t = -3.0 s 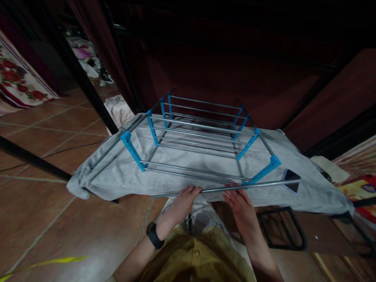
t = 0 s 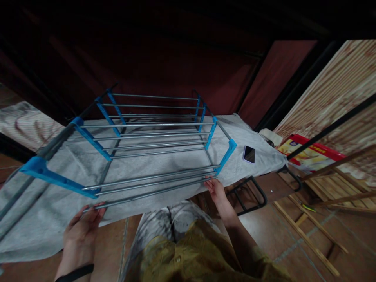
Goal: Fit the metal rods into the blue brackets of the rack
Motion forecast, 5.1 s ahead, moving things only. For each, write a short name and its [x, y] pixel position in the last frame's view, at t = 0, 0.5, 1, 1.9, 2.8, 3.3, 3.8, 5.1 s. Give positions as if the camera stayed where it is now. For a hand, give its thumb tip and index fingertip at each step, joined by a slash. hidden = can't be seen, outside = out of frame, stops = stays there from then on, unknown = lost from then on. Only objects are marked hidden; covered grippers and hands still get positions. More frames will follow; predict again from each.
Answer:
long gray metal rod: [162, 192] [162, 190] [161, 190] [161, 192] [164, 191] [168, 188] [178, 179] [190, 152]
right hand: [210, 178]/[212, 178] [211, 177]/[215, 178] [212, 176]/[215, 178] [212, 182]/[214, 180] [212, 181]/[214, 180] [204, 181]/[206, 179] [212, 166]/[212, 164] [180, 182]/[179, 175]

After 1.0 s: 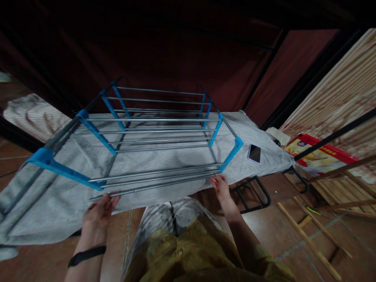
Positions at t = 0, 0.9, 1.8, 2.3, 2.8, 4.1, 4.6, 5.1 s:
long gray metal rod: [164, 185] [164, 188] [167, 186] [171, 184] [182, 175] [194, 149] [153, 154] [142, 181]
right hand: [215, 174]/[219, 176] [215, 179]/[217, 177] [215, 179]/[217, 178] [208, 178]/[210, 177] [216, 164]/[216, 162] [183, 179]/[182, 171] [186, 189]/[181, 182] [192, 192]/[189, 187]

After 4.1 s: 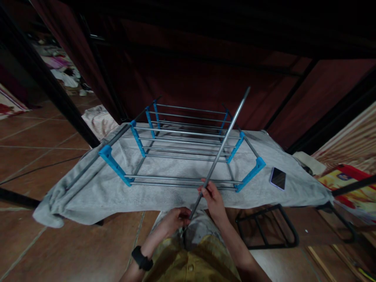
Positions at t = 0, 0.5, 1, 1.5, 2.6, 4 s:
long gray metal rod: [215, 162] [179, 161] [167, 184] [174, 187] [180, 195] [192, 198]
left hand: [189, 224]/[191, 221] [185, 185]/[183, 178] [175, 183]/[173, 184] [164, 182]/[160, 189] [174, 199]/[181, 192] [174, 202]/[181, 196]
right hand: [203, 188]/[202, 181] [204, 199]/[200, 192] [209, 204]/[206, 198] [238, 191]/[242, 186] [229, 191]/[229, 191] [225, 192]/[226, 195]

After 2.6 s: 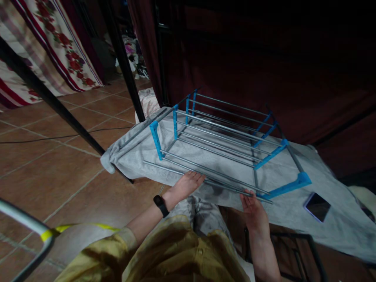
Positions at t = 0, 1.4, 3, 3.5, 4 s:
long gray metal rod: [202, 181] [211, 188] [208, 188] [206, 188] [203, 185]
left hand: [196, 182]/[204, 179] [195, 186]/[202, 183] [158, 182]/[158, 180] unknown
right hand: [253, 195]/[253, 195] [247, 195]/[247, 198] [263, 194]/[261, 201] [263, 194]/[261, 201] [257, 193]/[256, 196]

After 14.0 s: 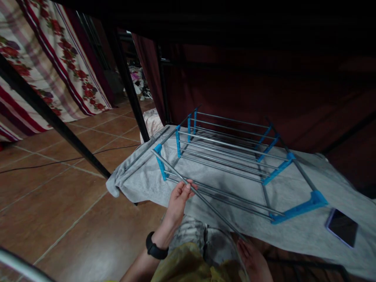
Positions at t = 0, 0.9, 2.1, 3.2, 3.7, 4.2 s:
long gray metal rod: [197, 193] [219, 188] [219, 202] [208, 194] [201, 184] [232, 166]
left hand: [192, 185]/[192, 182] [214, 196]/[218, 190] [210, 196]/[210, 194] [192, 178]/[193, 175] [204, 187]/[205, 182] [210, 196]/[213, 190]
right hand: [248, 250]/[244, 243] [256, 208]/[251, 200] [256, 221]/[257, 220] [262, 244]/[265, 242] [234, 242]/[232, 240] [227, 224]/[223, 221]

